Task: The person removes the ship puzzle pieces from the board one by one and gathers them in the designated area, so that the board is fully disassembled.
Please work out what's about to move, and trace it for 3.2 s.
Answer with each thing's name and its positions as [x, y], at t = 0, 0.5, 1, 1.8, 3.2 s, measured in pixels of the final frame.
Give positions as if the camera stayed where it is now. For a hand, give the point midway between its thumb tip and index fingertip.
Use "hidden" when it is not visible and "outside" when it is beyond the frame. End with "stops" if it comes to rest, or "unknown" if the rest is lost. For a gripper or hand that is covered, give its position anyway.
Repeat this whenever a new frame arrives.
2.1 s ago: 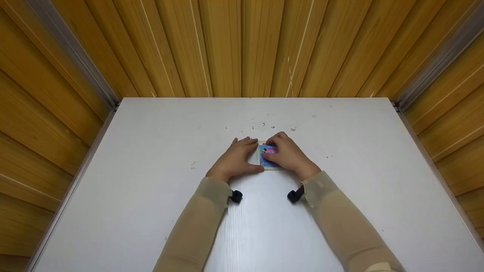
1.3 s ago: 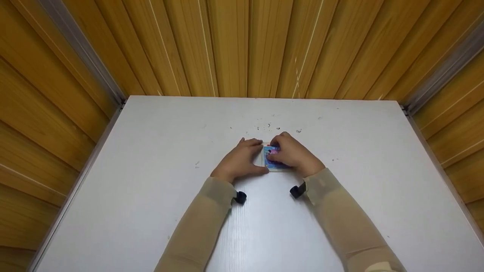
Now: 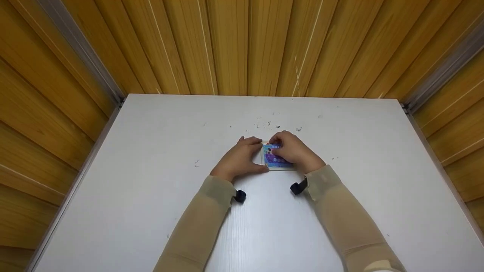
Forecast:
light blue corner puzzle piece with black detail: [268, 147] [270, 147] [269, 146] [275, 141] [311, 133]
right hand: [275, 149] [275, 149] [274, 148] [281, 139] [318, 131]

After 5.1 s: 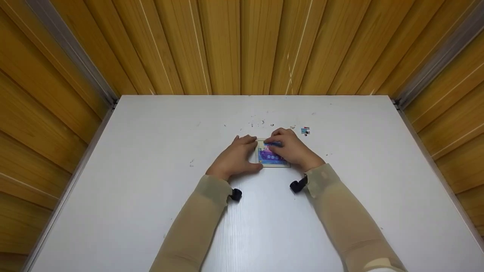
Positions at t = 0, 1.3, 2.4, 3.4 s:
blue and pink edge puzzle piece with ship windows: [273, 144] [272, 143] [281, 135] [317, 119]
right hand: [271, 148] [271, 146] [281, 136] [323, 119]

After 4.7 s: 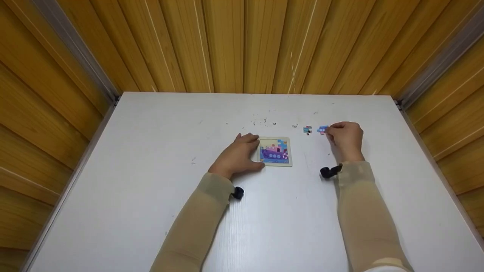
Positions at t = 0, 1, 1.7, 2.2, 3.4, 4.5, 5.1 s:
right hand: [332, 132] [313, 128] [289, 140] [284, 148] [282, 149] [285, 146] [286, 144]

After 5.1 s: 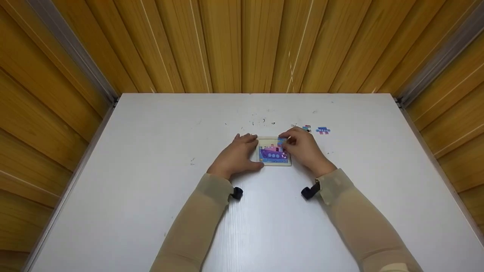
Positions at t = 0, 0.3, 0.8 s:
blue sky corner puzzle piece: [283, 141] [282, 140] [303, 130]
right hand: [285, 143] [285, 141] [307, 131]

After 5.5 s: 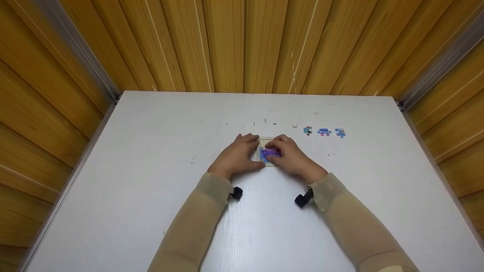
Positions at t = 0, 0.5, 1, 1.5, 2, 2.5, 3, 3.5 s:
purple ship bow puzzle piece: [267, 153] [267, 152] [267, 152] [267, 152] [268, 151] [269, 150] [277, 142] [291, 132]
right hand: [270, 155] [270, 154] [271, 155] [271, 154] [273, 152] [276, 151] [282, 144] [296, 135]

